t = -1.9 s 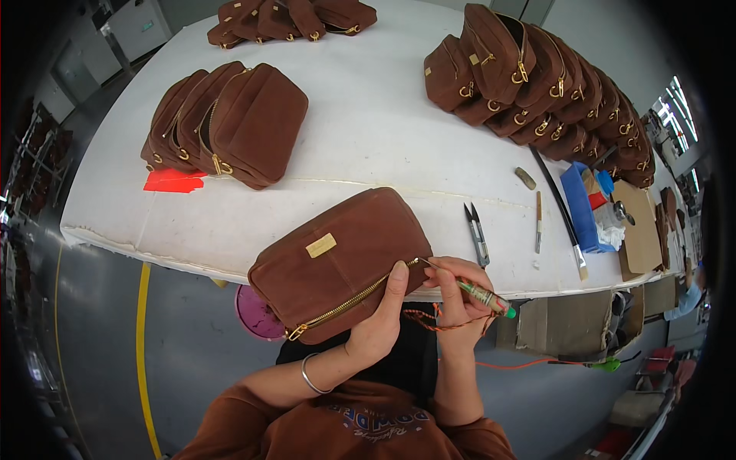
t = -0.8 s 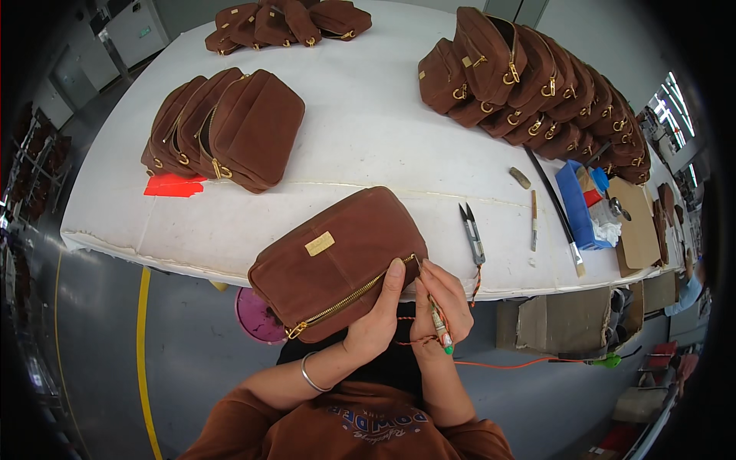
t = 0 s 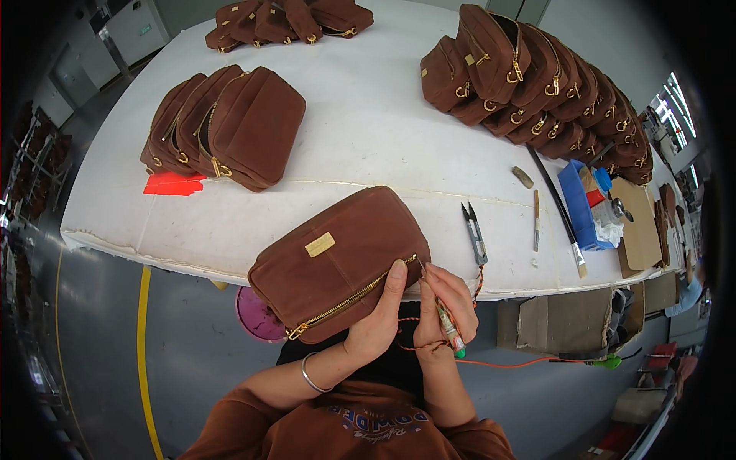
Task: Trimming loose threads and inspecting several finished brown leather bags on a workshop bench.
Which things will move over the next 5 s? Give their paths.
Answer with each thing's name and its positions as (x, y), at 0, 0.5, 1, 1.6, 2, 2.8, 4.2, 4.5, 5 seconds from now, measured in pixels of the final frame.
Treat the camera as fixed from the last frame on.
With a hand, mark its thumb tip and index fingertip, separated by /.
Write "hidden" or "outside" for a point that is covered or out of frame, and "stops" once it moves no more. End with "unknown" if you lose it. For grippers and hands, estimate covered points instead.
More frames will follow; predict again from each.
green-handled awl with braided cord: (447, 322) (446, 319) (443, 317) (441, 328) (442, 328) (447, 324) (477, 289) (479, 284) (480, 283)
right hand: (425, 280)/(431, 274) (425, 280)/(431, 273) (426, 273)/(431, 269) (421, 283)/(426, 276) (422, 285)/(427, 277) (427, 281)/(432, 273) (443, 271)/(444, 266) stops

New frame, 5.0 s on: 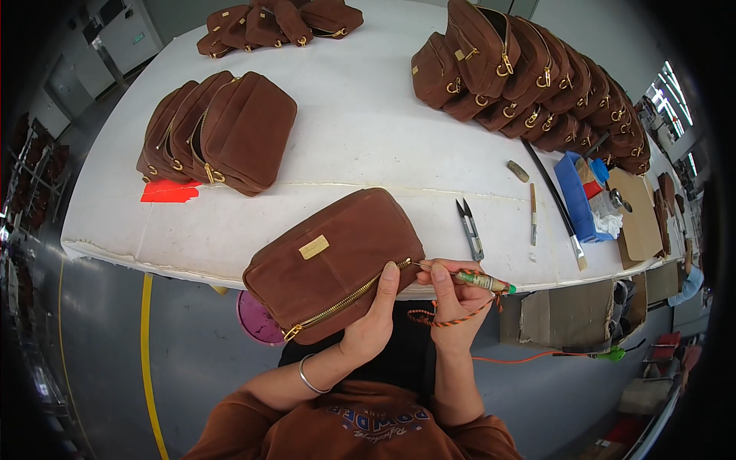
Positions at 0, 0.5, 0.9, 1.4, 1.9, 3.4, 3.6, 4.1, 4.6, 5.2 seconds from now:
brown leather zip bag: (333, 264) (335, 266) (336, 267) (334, 267) (335, 265) (335, 263) (336, 263) (336, 262) (337, 263) (320, 239)
green-handled awl with braided cord: (476, 279) (461, 307) (445, 317) (409, 326) (427, 327) (422, 336) (418, 337) (417, 335) (416, 332) (512, 261)
left hand: (390, 271)/(397, 252) (394, 271)/(405, 260) (400, 272)/(407, 259) (396, 272)/(412, 280) (399, 274)/(411, 269) (389, 267)/(407, 263) (389, 267)/(408, 267) (391, 268)/(410, 268) (393, 270)/(409, 267) (402, 267)/(409, 241)
right hand: (436, 269)/(441, 263) (426, 276)/(433, 269) (423, 274)/(428, 269) (406, 289)/(417, 270) (417, 295)/(417, 271) (414, 302)/(406, 306) (399, 307)/(399, 304) (399, 304)/(398, 302) (407, 297)/(403, 299) (505, 252)/(506, 234)

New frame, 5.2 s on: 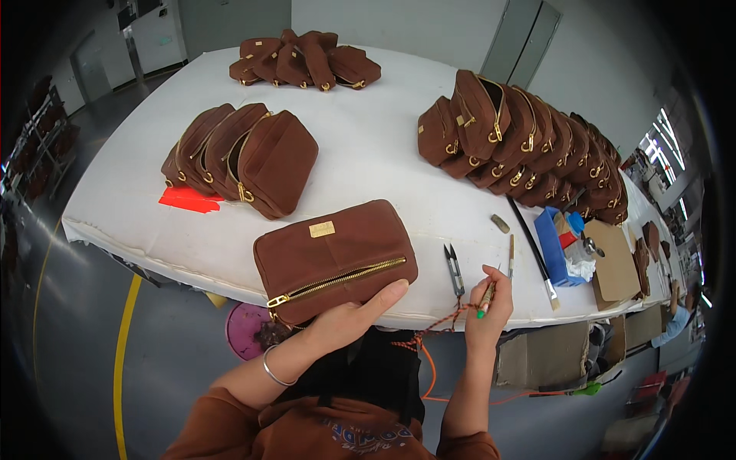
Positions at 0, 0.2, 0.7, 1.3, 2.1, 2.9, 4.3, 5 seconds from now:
brown leather zip bag: (335, 260) (345, 254) (384, 297) (400, 309) (388, 316) (395, 266) (376, 271) (388, 297)
green-handled awl with braided cord: (488, 294) (483, 279) (478, 278) (472, 275) stops
left hand: (399, 286)/(404, 270) (383, 268)/(394, 245) (380, 356)/(403, 327) (377, 337)/(389, 298) (358, 307)/(375, 281) (362, 281)/(377, 273) (373, 329)/(379, 309) (366, 375)/(387, 337)
right hand: (482, 289)/(483, 273) (485, 285)/(493, 257) (465, 271)/(468, 247) (413, 336)/(427, 285) (406, 323)/(419, 283) (412, 307)/(457, 239) (421, 306)/(430, 265) (425, 299)/(434, 259)

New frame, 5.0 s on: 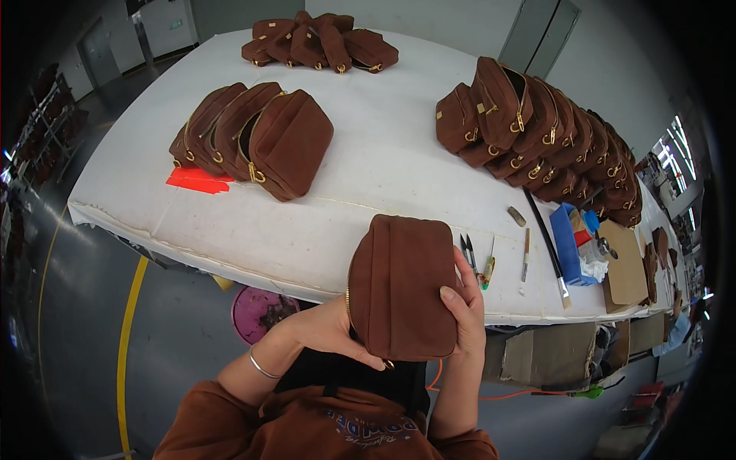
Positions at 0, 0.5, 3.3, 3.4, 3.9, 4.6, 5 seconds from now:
brown leather zip bag: (404, 287) (398, 301) (274, 123) stops
left hand: (377, 368)/(401, 330) (364, 300)/(381, 269) (239, 140)/(235, 128) (239, 139)/(238, 122) (251, 142)/(250, 98) (363, 202)/(358, 154) (362, 203)/(353, 161)
right hand: (441, 292)/(452, 250) (431, 326)/(455, 254) (386, 309)/(390, 278) (387, 310)/(391, 279) (388, 308)/(393, 278) (489, 133)/(509, 114) (493, 104)/(509, 98)

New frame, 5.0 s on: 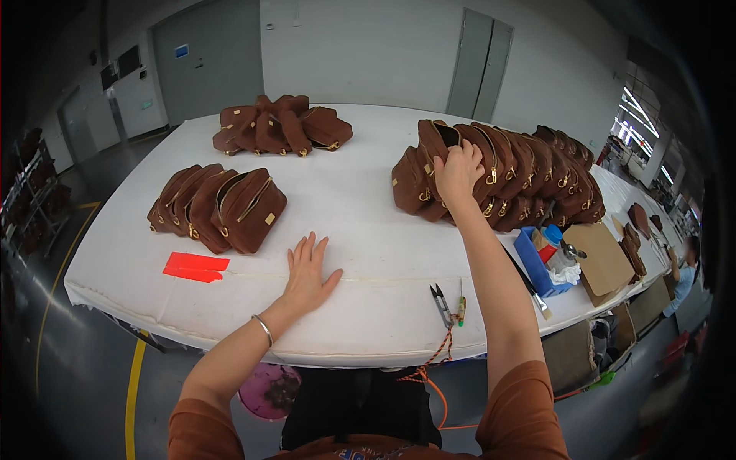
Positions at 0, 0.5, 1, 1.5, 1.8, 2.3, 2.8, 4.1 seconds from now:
brown leather zip bag: (439, 155) (374, 262) (374, 306) (357, 307) (351, 309) (347, 311) (348, 314) (346, 318)
left hand: (337, 274)/(323, 239) (301, 256)/(293, 231) (367, 304)/(359, 272) (348, 306)/(336, 279) (345, 310)/(331, 283) (342, 313)/(328, 286) (348, 323)/(333, 297) (350, 343)/(333, 322)
right hand: (437, 160)/(450, 150) (413, 227)/(414, 217) (386, 274)/(386, 239) (364, 326)/(374, 266) (365, 339)/(363, 275) (364, 335)/(367, 275) (366, 329)/(374, 267) (377, 325)/(366, 281)

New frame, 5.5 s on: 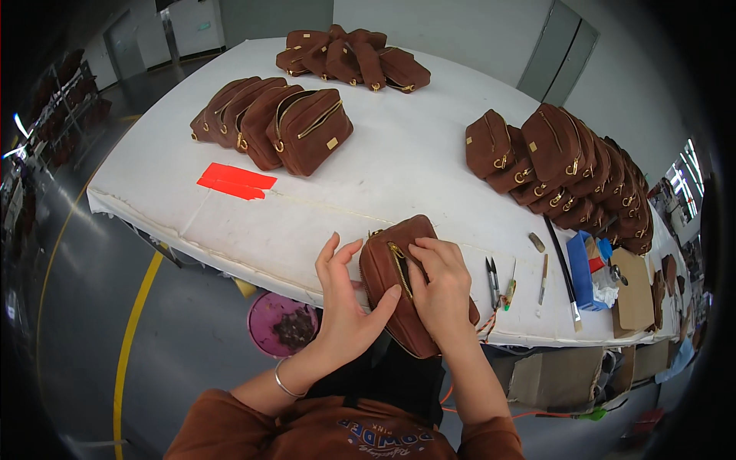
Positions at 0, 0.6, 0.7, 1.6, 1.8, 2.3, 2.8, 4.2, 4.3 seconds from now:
brown leather zip bag: (414, 285) (413, 290) (413, 290) (419, 303) stops
left hand: (391, 288)/(363, 247) (389, 259)/(376, 234) (386, 258)/(379, 237) (400, 286)/(393, 280) (401, 287)/(398, 282) (398, 287)/(399, 281) (399, 286)/(400, 283) (386, 284)/(384, 265) (383, 286)/(379, 264)
right hand: (414, 265)/(416, 249) (411, 272)/(412, 259) (413, 272)/(415, 260) (421, 259)/(442, 258) (418, 268)/(434, 268) (420, 286)/(423, 276) (419, 288)/(417, 281) (452, 296)/(453, 290) (474, 297)/(475, 292)

